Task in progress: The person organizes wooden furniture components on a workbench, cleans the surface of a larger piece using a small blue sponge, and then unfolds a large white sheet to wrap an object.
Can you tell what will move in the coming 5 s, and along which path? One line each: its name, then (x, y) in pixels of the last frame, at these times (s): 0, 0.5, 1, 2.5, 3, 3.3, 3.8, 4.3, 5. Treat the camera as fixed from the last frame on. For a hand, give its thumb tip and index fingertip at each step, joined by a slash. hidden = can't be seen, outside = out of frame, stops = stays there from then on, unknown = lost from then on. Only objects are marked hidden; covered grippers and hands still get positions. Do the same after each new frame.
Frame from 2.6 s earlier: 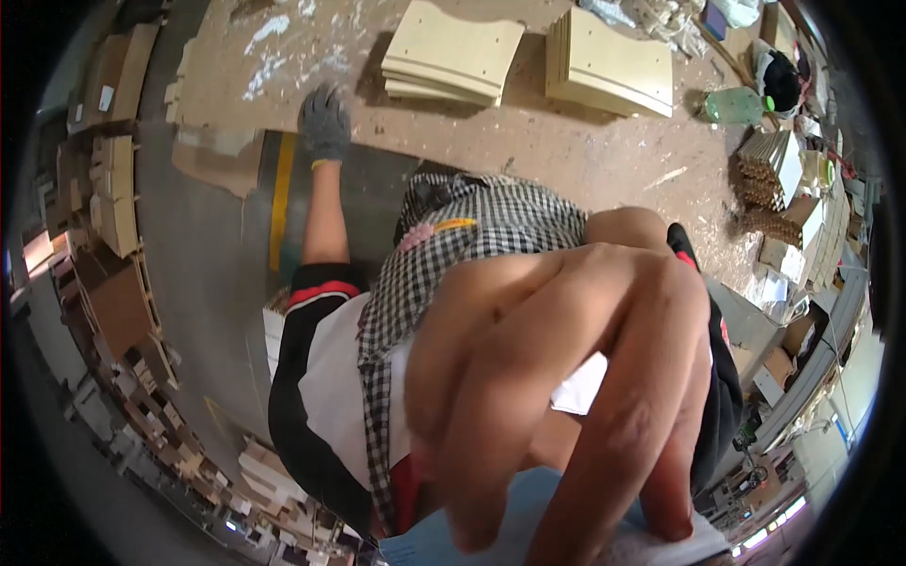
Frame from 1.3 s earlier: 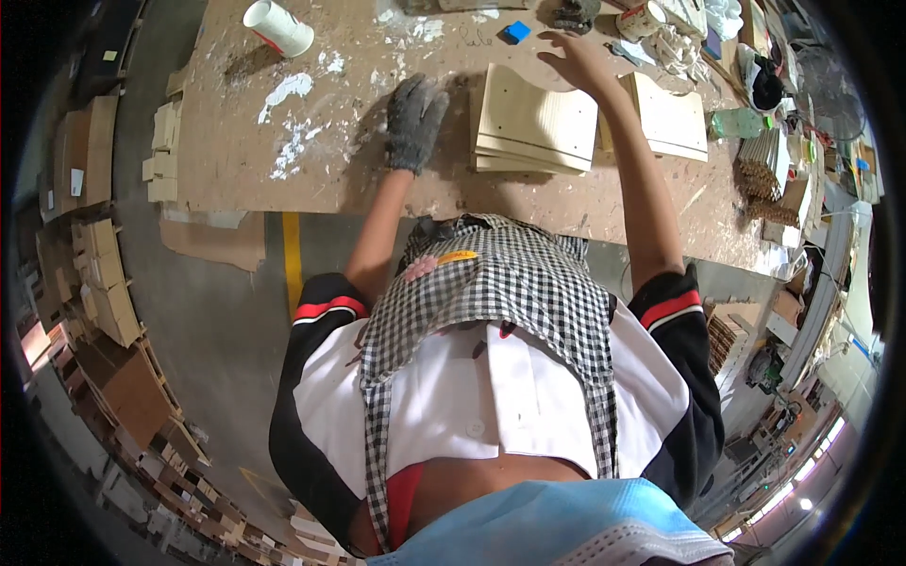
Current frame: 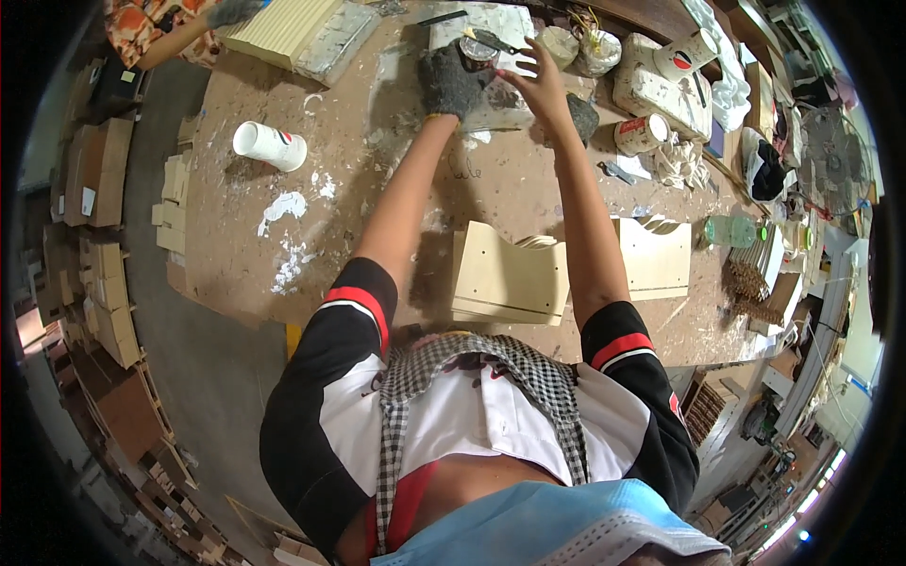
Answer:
stack of curved wooden panels: (510, 276) (510, 276) (510, 269) (413, 312) (397, 314) (401, 305) (441, 276) (427, 326) (445, 290)
left hand: (500, 69)/(470, 48) (453, 226)/(426, 191) (481, 264)/(462, 240) (402, 363)/(417, 351) (405, 402)/(416, 387) (414, 394)/(417, 373) (437, 341)/(434, 313) (420, 314)/(433, 250) (416, 313)/(441, 239)
right hand: (495, 72)/(524, 38) (552, 283)/(573, 270) (549, 266)/(552, 253) (436, 317)/(471, 260) (423, 298)/(446, 241) (423, 290)/(450, 237) (439, 285)/(430, 216) (432, 322)/(437, 270) (447, 335)/(468, 272)

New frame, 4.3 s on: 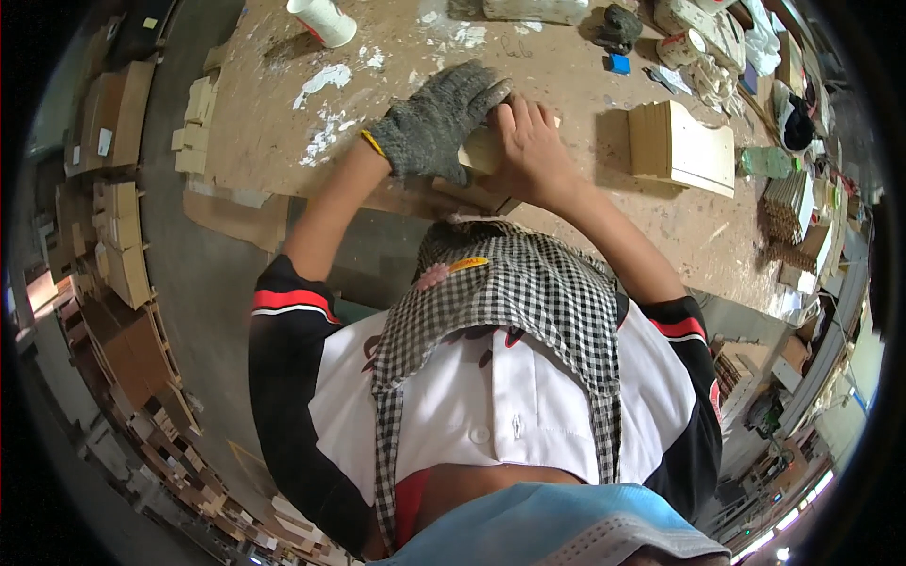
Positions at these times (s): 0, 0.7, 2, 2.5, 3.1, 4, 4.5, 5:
stack of curved wooden panels: (484, 158) (500, 140) (502, 60) (513, 52) (520, 57) (524, 45) stops
stack of curved wooden panels: (694, 146) (694, 146) (694, 146) (694, 146) (694, 146) (678, 160) (674, 167) (613, 173)
left hand: (473, 158)/(498, 76) (467, 161)/(502, 79) (476, 92)/(433, 38) (491, 58)/(441, 4) (487, 78)/(447, 26) (653, 181)/(620, 128) (661, 190)/(648, 181) (553, 236)/(552, 217)
right hand: (485, 172)/(498, 105) (493, 205)/(519, 144) (556, 74)/(579, 51) (568, 21)/outside (616, 48)/(600, 34) (702, 170)/(702, 177) (677, 216)/(662, 209) (616, 200)/(643, 174)

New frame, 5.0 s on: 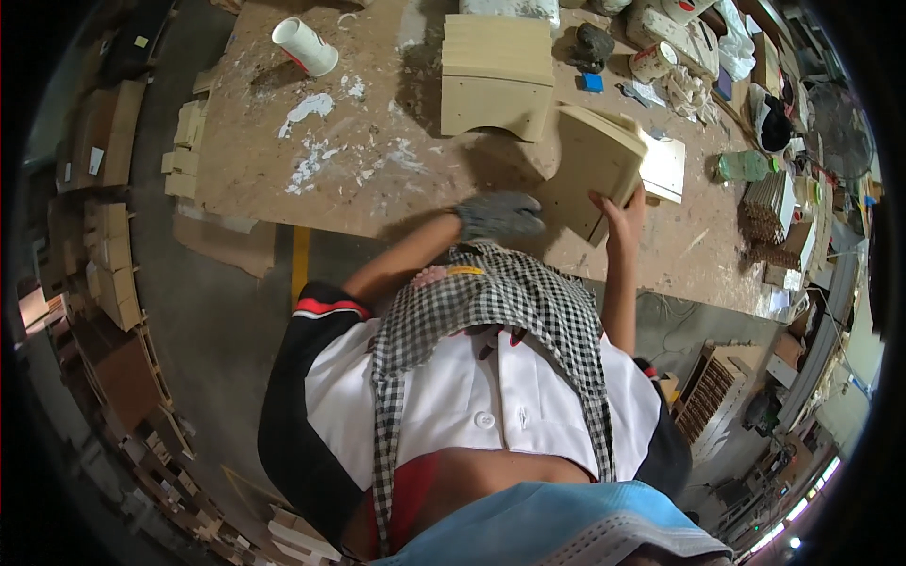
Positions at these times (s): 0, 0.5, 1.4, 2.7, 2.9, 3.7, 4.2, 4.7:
stack of curved wooden panels: (592, 173) (490, 132) (495, 134) (504, 136) (492, 140) (504, 119) stops
stack of curved wooden panels: (661, 167) (661, 167) (661, 167) (661, 167) (661, 167) (650, 170) (641, 199) (604, 235)
left hand: (536, 230)/(535, 215) (475, 156)/(430, 104) (472, 149)/(460, 129) (489, 137)/(452, 91) (470, 142)/(436, 109) (635, 161)/(631, 129) (619, 218)/(602, 190) (583, 271)/(573, 242)
right hand: (594, 195)/(619, 172) (506, 144)/(485, 89) (532, 127)/(546, 112) (567, 109)/(553, 104) (584, 117)/(599, 106) (650, 200)/(648, 209) (629, 224)/(627, 227) (618, 260)/(616, 263)

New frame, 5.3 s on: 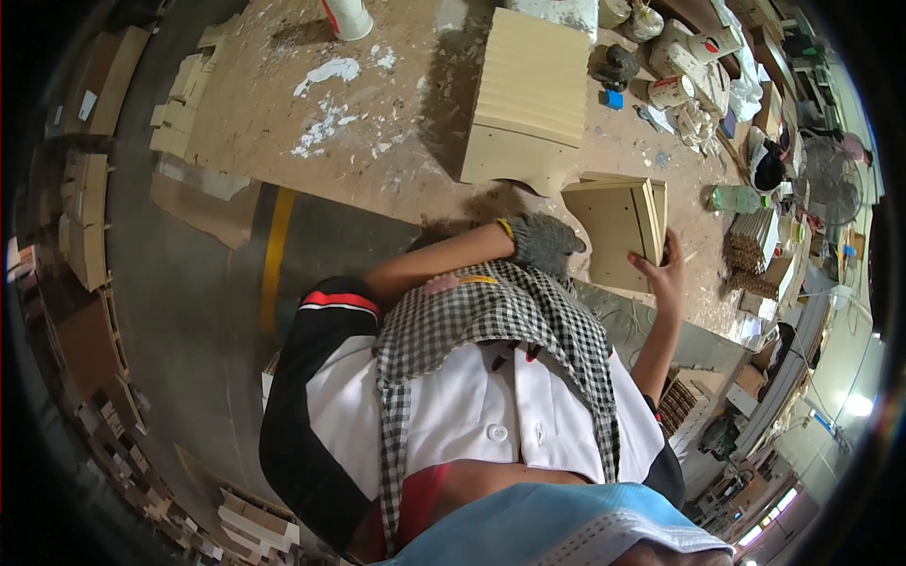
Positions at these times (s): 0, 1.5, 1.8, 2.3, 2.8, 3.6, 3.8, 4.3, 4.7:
stack of curved wooden panels: (620, 231) (507, 186) (511, 179) (511, 183) (506, 180) stops
left hand: (560, 274)/(573, 249) (483, 201)/(471, 183) (481, 196)/(467, 178) (482, 194)/(449, 164) (479, 194)/(464, 172) (459, 191)/(442, 167) (457, 188)/(440, 163) (457, 188)/(440, 159) (464, 192)/(444, 161)
right hand: (628, 257)/(648, 228) (591, 210)/(599, 195) (650, 518)/(638, 508) (723, 511)/(681, 514) (751, 465)/(753, 468) (757, 418)/(754, 419) (759, 417)/(750, 421) (820, 363)/(822, 353) (731, 197)/(719, 172)

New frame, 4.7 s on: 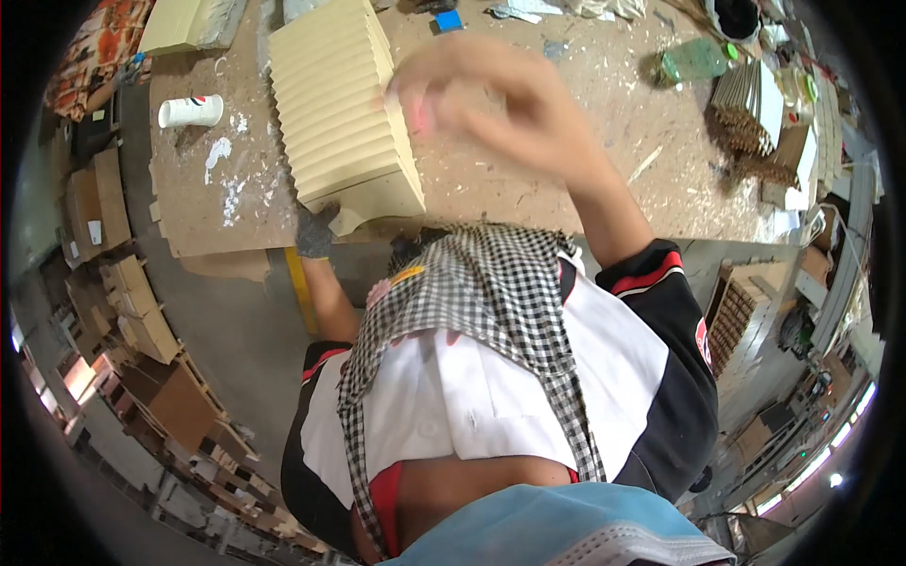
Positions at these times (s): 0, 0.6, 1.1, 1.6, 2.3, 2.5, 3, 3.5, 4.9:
small curled gray-white scrap: (510, 13) (510, 13) (510, 5) outside (546, 16) (559, 24) outside outside outside
left hand: (338, 197)/(322, 175) (340, 198)/(320, 176) (341, 199)/(316, 174) (342, 202)/(314, 175) outside outside outside outside (530, 14)/outside
right hand: (466, 110)/(430, 86) (536, 5)/outside (505, 14)/(521, 3) (493, 3)/outside (532, 25)/(547, 11) (546, 38)/(557, 23) (545, 13)/(558, 4) (526, 10)/outside outside

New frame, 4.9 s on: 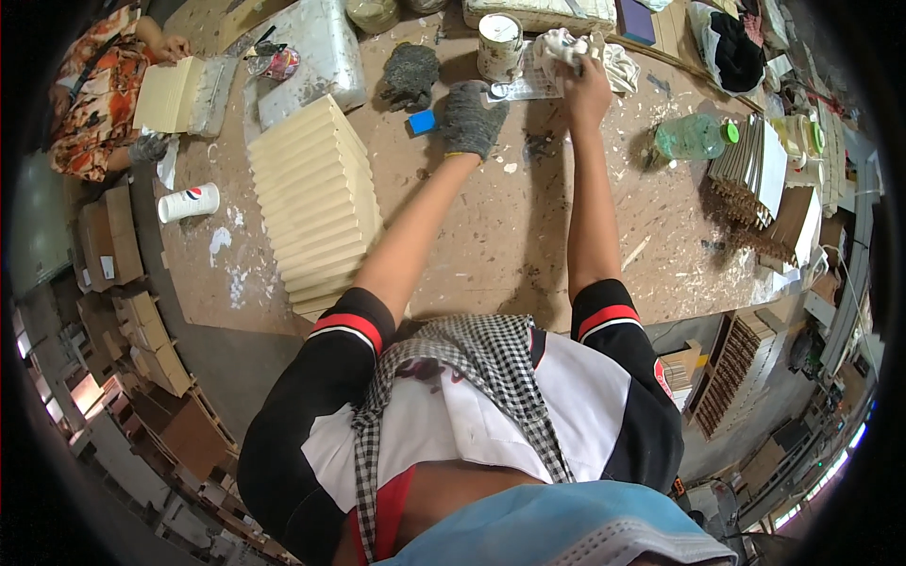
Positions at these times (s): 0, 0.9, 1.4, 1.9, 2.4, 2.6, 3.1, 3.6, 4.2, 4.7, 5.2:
stack of curved wooden panels: (324, 272) (324, 272) (324, 272) (324, 272) (324, 272) (324, 272) (324, 272) (353, 287) (343, 291) stops
crumpled white rag: (583, 59) (578, 61) (577, 66) (573, 72) (568, 70) stops
small gray sandpaper piece: hidden hidden hidden hidden (589, 97) (572, 92) (514, 192) (345, 243) (281, 228) (281, 237) (283, 243)
left hand: (502, 101)/(481, 85) (524, 108)/(513, 90) (522, 109)/(502, 78) (513, 77)/(475, 47) (523, 110)/(513, 95) (520, 114)/(507, 92) (393, 299)/(370, 275) (328, 295)/(288, 264) (313, 267)/(305, 237) (312, 271)/(306, 242) (317, 271)/(311, 245)
right hand: (558, 68)/(574, 52) (561, 62)/(591, 65) (559, 72)/(579, 70) (529, 84)/(538, 68) (578, 94)/(590, 86) (567, 94)/(581, 83) (505, 202)/(503, 187) (348, 247)/(340, 239) (278, 233)/(282, 228) (279, 235)/(283, 231) (277, 240)/(275, 241)

